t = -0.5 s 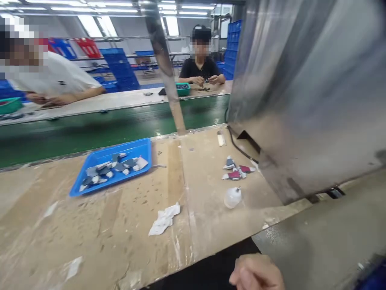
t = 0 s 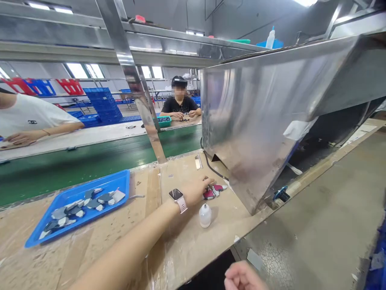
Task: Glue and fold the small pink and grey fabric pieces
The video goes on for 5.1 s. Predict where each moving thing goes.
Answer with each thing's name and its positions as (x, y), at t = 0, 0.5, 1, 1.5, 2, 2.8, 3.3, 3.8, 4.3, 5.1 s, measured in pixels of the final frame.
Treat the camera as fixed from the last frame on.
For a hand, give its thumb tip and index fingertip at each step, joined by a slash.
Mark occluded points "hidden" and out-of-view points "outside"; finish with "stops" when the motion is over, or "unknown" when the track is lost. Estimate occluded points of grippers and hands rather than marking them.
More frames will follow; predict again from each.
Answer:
pink and grey fabric piece stack: (208, 184) (166, 221) outside outside outside outside outside (184, 265) (184, 255) (185, 260)
left hand: (214, 189)/(214, 183) (166, 215)/(171, 204) (172, 285)/(193, 287) outside (179, 283)/(182, 262) (183, 286)/(182, 267) (177, 273)/(181, 258) (182, 258)/(181, 246) (170, 252)/(170, 246) (167, 259)/(173, 249)

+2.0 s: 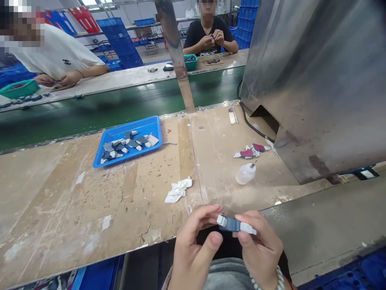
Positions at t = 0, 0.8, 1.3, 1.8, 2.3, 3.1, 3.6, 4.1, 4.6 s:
pink and grey fabric piece stack: (235, 225) (233, 233) (220, 225) (208, 201) (208, 195) (210, 198) (210, 202) (212, 203) (214, 203)
clear plastic glue bottle: (245, 173) (245, 173) (245, 173) (246, 173) (250, 179) (241, 178) (269, 179) (245, 192) (243, 193)
left hand: (221, 230)/(219, 209) (221, 229)/(225, 218) (214, 216)/(219, 207) (216, 204)/(215, 194) (205, 197)/(204, 192) (201, 201)/(207, 195) (200, 206)/(210, 203) stops
right hand: (239, 232)/(236, 222) (233, 232)/(228, 219) (232, 227)/(224, 218) (235, 181)/(249, 159) (235, 184)/(245, 175) (234, 183)/(238, 173) (265, 175)/(265, 176) (236, 196)/(242, 190) (232, 197)/(239, 190)

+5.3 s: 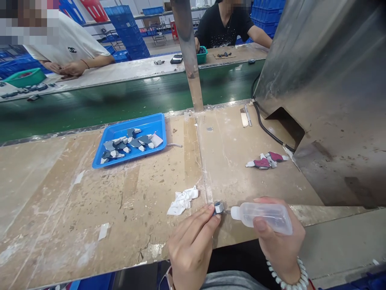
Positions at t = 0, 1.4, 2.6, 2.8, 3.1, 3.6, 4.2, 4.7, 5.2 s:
pink and grey fabric piece stack: (218, 208) (225, 214) (226, 215) (226, 215) (226, 215) (225, 215) (228, 221) (254, 285) outside
clear plastic glue bottle: (262, 217) (284, 219) (284, 221) (282, 221) (275, 220) (273, 219) (280, 194) (274, 200) (274, 200)
left hand: (209, 222)/(220, 220) (222, 219)/(223, 220) (219, 221)/(225, 225) (219, 220)/(225, 225) (220, 220)/(225, 224) (219, 218)/(223, 225) (220, 230)/(227, 220) outside/(247, 267) outside
right hand: (249, 218)/(255, 208) (266, 215)/(271, 205) (261, 216)/(269, 211) (257, 218)/(266, 213) (252, 217)/(261, 211) (251, 215)/(259, 209) (265, 199)/(281, 184) (308, 276)/(271, 239) unknown

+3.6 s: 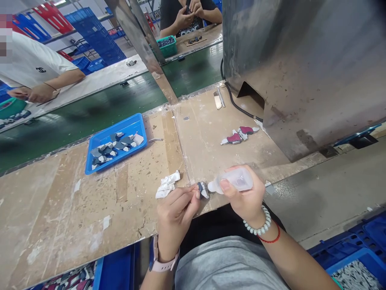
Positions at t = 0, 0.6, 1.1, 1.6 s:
pink and grey fabric piece stack: (203, 189) (203, 193) (208, 229) (231, 269)
clear plastic glue bottle: (232, 181) (239, 160) (226, 165) (226, 165)
left hand: (197, 193)/(201, 198) (197, 202)/(202, 193) (199, 238)/(205, 218) (223, 286)/(223, 247)
right hand: (216, 183)/(225, 177) (230, 168)/(245, 153) (249, 213)/(234, 197) outside/(219, 265)

